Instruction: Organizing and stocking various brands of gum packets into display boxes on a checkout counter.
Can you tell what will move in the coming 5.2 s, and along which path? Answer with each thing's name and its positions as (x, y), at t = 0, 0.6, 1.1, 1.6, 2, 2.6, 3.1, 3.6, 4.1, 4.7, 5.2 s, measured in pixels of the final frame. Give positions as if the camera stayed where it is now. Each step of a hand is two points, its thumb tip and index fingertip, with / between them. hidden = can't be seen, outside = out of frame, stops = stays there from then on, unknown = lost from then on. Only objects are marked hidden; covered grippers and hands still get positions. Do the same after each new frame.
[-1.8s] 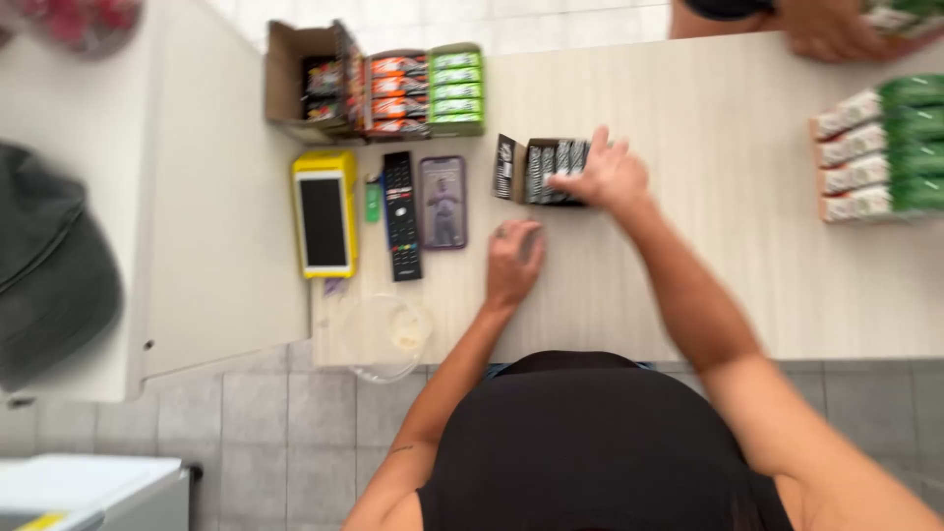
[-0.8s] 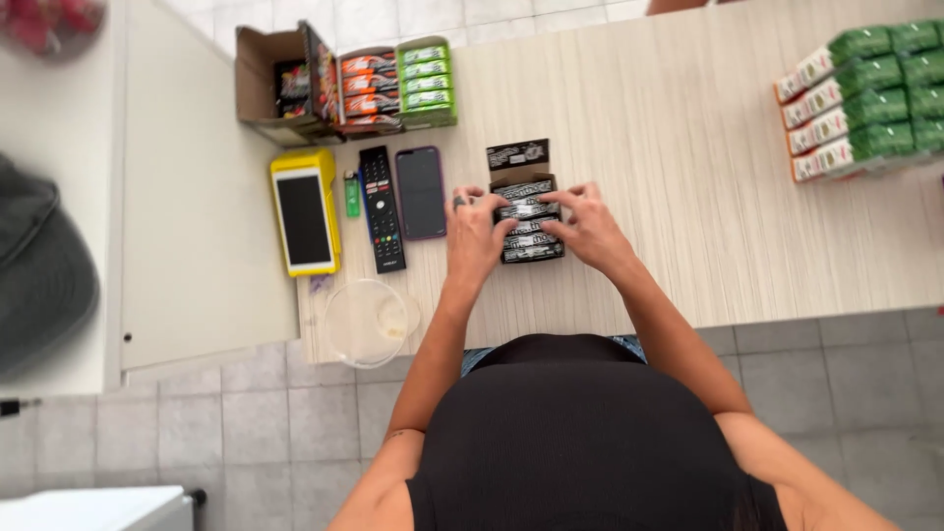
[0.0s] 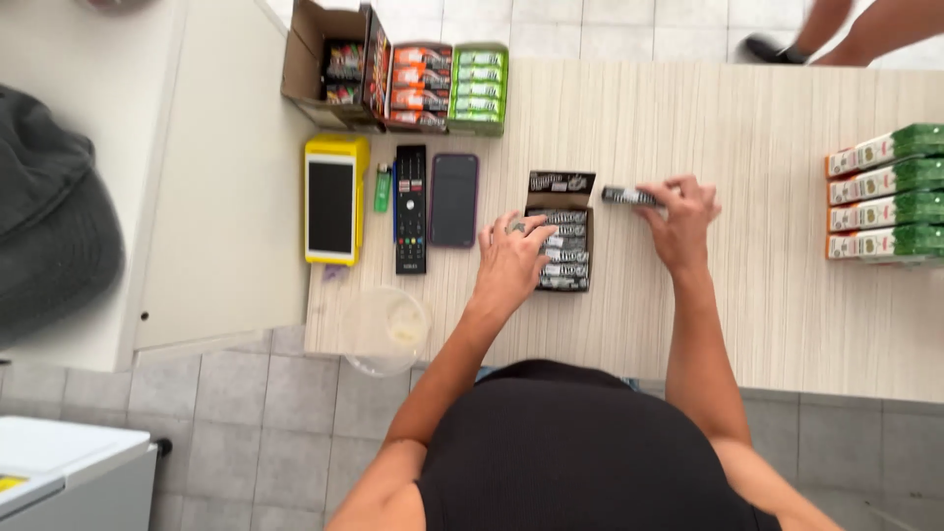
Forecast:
black Mentho Plus packet: hidden (587, 250) (630, 216) (638, 201) stops
black Mentho Plus packet: hidden hidden hidden (579, 252) (649, 238) (643, 227) (644, 219) stops
black Mentho Plus packet: hidden hidden hidden hidden hidden (553, 278) (611, 302) (557, 255) (605, 297) (646, 254) (640, 233)
left hand: (542, 260)/(551, 233) (580, 249)/(583, 242) (540, 280)/(543, 260) (558, 261)/(559, 242) (568, 296)/(584, 245) (540, 291)/(559, 274) (598, 311)/(605, 303) (549, 267)/(551, 255) (579, 304)/(583, 282) (549, 274)/(552, 248) (552, 270)/(549, 245)
right hand: (635, 204)/(640, 188) (589, 265)/(598, 243) (638, 228)/(653, 215) (642, 225)/(653, 212) (656, 243)/(663, 226) (635, 240)/(665, 178) (628, 242)/(678, 181) (629, 285)/(633, 278) (622, 304)/(634, 287) (668, 261)/(682, 252) (640, 236)/(679, 210)

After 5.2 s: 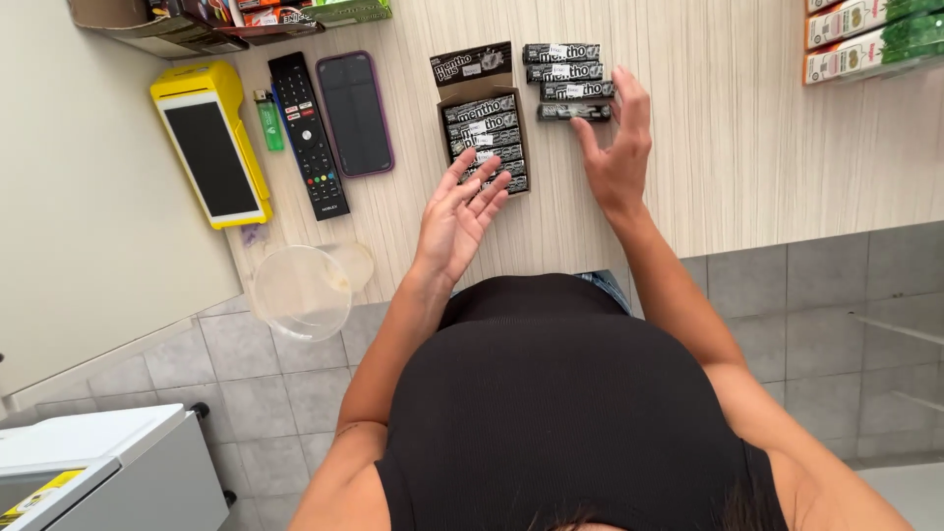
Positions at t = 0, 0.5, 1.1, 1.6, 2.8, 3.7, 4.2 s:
black Mentho Plus packet: (481, 109) (481, 109) (484, 107) (481, 104) (570, 119) stops
black Mentho Plus packet: hidden (485, 124) (485, 124) (485, 124) (482, 122) (573, 134) (574, 130)
black Mentho Plus packet: hidden hidden (488, 139) (488, 139) (488, 139) (485, 133) (569, 180)
left hand: (477, 182)/(473, 150) (462, 168)/(458, 141) (462, 122)/(477, 96) (470, 120)/(467, 101) (469, 140)/(463, 99) (471, 153)/(472, 118) (562, 187)/(551, 147)
right hand: (575, 115)/(614, 71) (562, 106)/(610, 54) (580, 100)/(632, 55) (636, 161)/(661, 132) (597, 119)/(600, 108) (588, 142)/(595, 129) (614, 139)/(606, 99)

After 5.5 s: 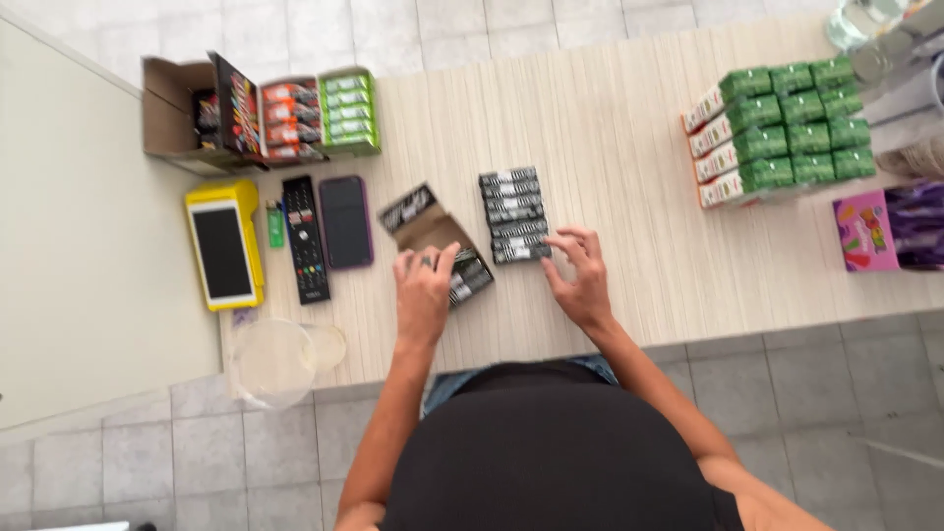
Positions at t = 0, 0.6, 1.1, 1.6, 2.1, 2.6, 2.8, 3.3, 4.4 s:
black Mentho Plus packet: (451, 264) (448, 257) (514, 290) (540, 256) (579, 186) (502, 179) stops
black Mentho Plus packet: (462, 276) (462, 276) (462, 276) (462, 276) (462, 276) (448, 276) (449, 278) (476, 252) (498, 203)
black Mentho Plus packet: (468, 288) (468, 288) (468, 288) (468, 288) (468, 288) (468, 288) (468, 288) hidden (443, 262)
left hand: (446, 271)/(453, 246) (448, 263)/(452, 249) (511, 278)/(527, 272) (424, 273)/(476, 256) (340, 318)/(383, 279) (445, 293)/(448, 267) (442, 292)/(445, 269) (477, 263)/(460, 227) (431, 265)/(440, 257)
right hand: (544, 259)/(544, 240) (494, 269)/(491, 270) (531, 252)/(515, 244) (555, 260)/(552, 255) (585, 208)/(587, 204) (523, 182)/(520, 174) (531, 182)/(528, 171) (492, 249)/(486, 230) (479, 270)/(475, 244)

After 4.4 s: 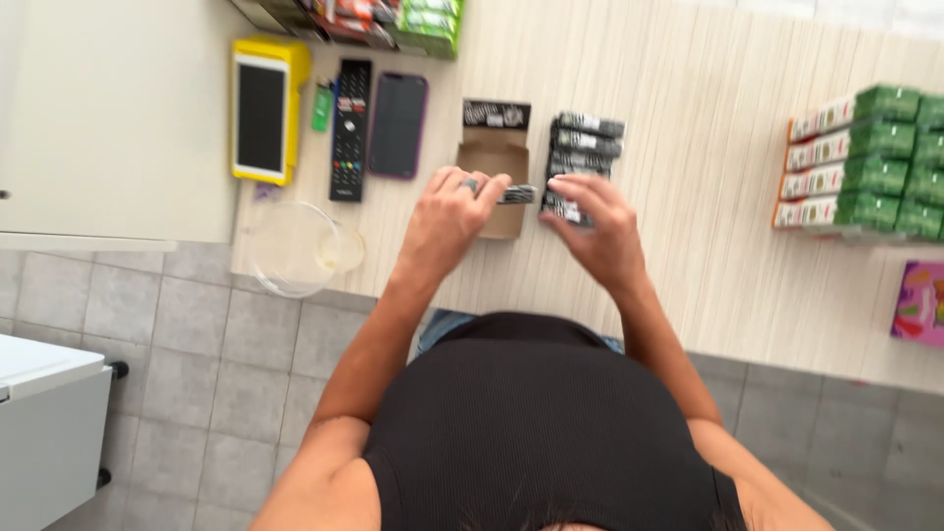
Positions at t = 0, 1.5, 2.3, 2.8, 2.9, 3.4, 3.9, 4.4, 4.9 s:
black Mentho Plus packet: (592, 125) (592, 125) (592, 125) (592, 125) (592, 125) (577, 129) (512, 169) (487, 194) (486, 197)
black Mentho Plus packet: (588, 145) (580, 149) (526, 157) (492, 207) stops
black Mentho Plus packet: (500, 193) (488, 223) stops
left hand: (488, 193)/(501, 186) (493, 231)/(484, 215) (486, 232)/(480, 219) (487, 234)/(482, 217) (487, 234)/(487, 212) stops
right hand: (541, 213)/(548, 183) (571, 161)/(556, 153) (535, 170)/(528, 148) (496, 213)/(493, 206) (494, 216)/(492, 208) (569, 139)/(567, 125) (515, 182)/(507, 160) (522, 181)/(496, 193) (598, 134)/(592, 121)

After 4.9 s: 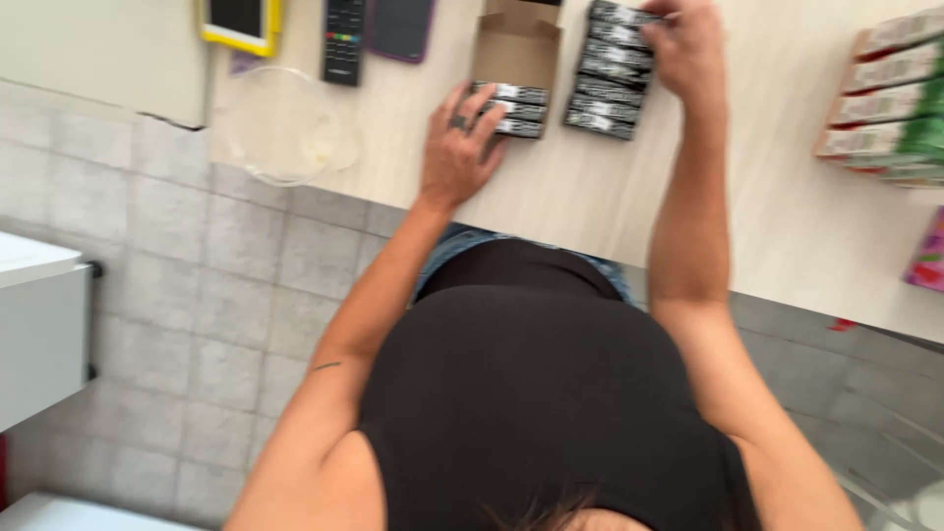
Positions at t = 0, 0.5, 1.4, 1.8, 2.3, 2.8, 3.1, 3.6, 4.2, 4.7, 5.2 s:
black Mentho Plus packet: (625, 15) (511, 68) stops
black Mentho Plus packet: (619, 35) (620, 35) (620, 35) (534, 33) (518, 52) stops
black Mentho Plus packet: (615, 55) (615, 55) (615, 55) (615, 55) (615, 55) (616, 53) (549, 14) (530, 33) (520, 31) (521, 39) (521, 39)
left hand: (504, 134)/(504, 107) (500, 135)/(506, 94) (500, 137)/(507, 92) (502, 133)/(508, 91) (503, 130)/(510, 92) (507, 137)/(499, 80) (506, 143)/(508, 89) (506, 139)/(506, 87) (506, 139)/(512, 87) (503, 142)/(511, 92) (508, 145)/(499, 86)
right hand: (648, 29)/(644, 12) (528, 65)/(527, 50) (654, 41)/(657, 36) (574, 26)/(571, 24) (572, 47)/(538, 28) (612, 55)/(625, 55) (533, 21)/(531, 12) (531, 35)/(527, 22) (531, 37)/(517, 19) (583, 94)/(572, 81) (630, 87)/(635, 68)

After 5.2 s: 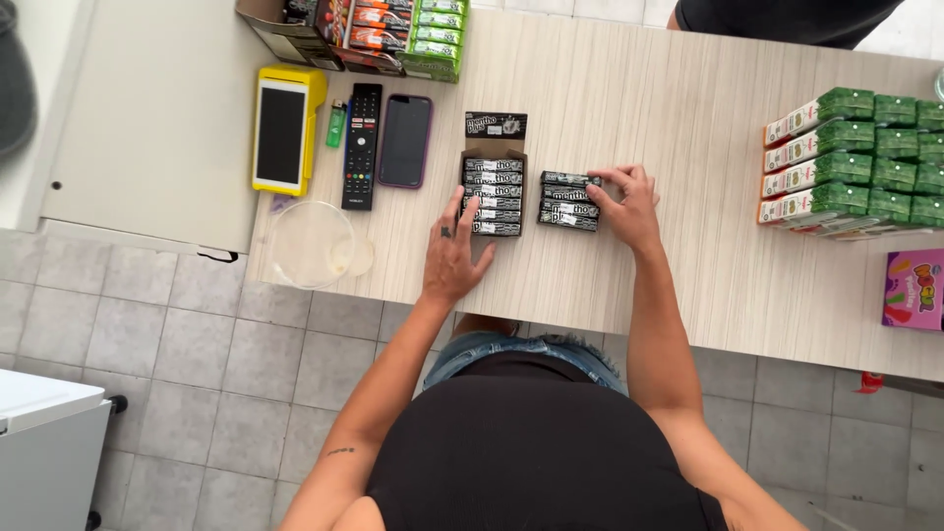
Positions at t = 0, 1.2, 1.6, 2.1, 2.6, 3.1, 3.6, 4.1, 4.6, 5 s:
black Mentho Plus packet: (571, 195) (573, 193) (576, 185) (500, 212) (491, 212) stops
black Mentho Plus packet: (569, 208) (569, 208) (569, 208) (569, 208) (573, 212) (578, 219) (574, 190) (494, 182) stops
left hand: (494, 242)/(479, 198) (483, 235)/(479, 211) (489, 242)/(467, 205) (484, 232)/(484, 223) (487, 233)/(489, 211) (491, 234)/(493, 212) (487, 234)/(492, 213) (478, 229)/(490, 210) (478, 230)/(487, 213) (484, 236)/(488, 201)
right hand: (586, 188)/(587, 174) (583, 199)/(591, 175) (580, 191)/(588, 182) (505, 221)/(502, 209) (573, 228)/(581, 201) (572, 231)/(581, 214) (583, 188)/(580, 185) (500, 180)/(496, 181) (546, 203)/(540, 187) (591, 231)/(604, 223)

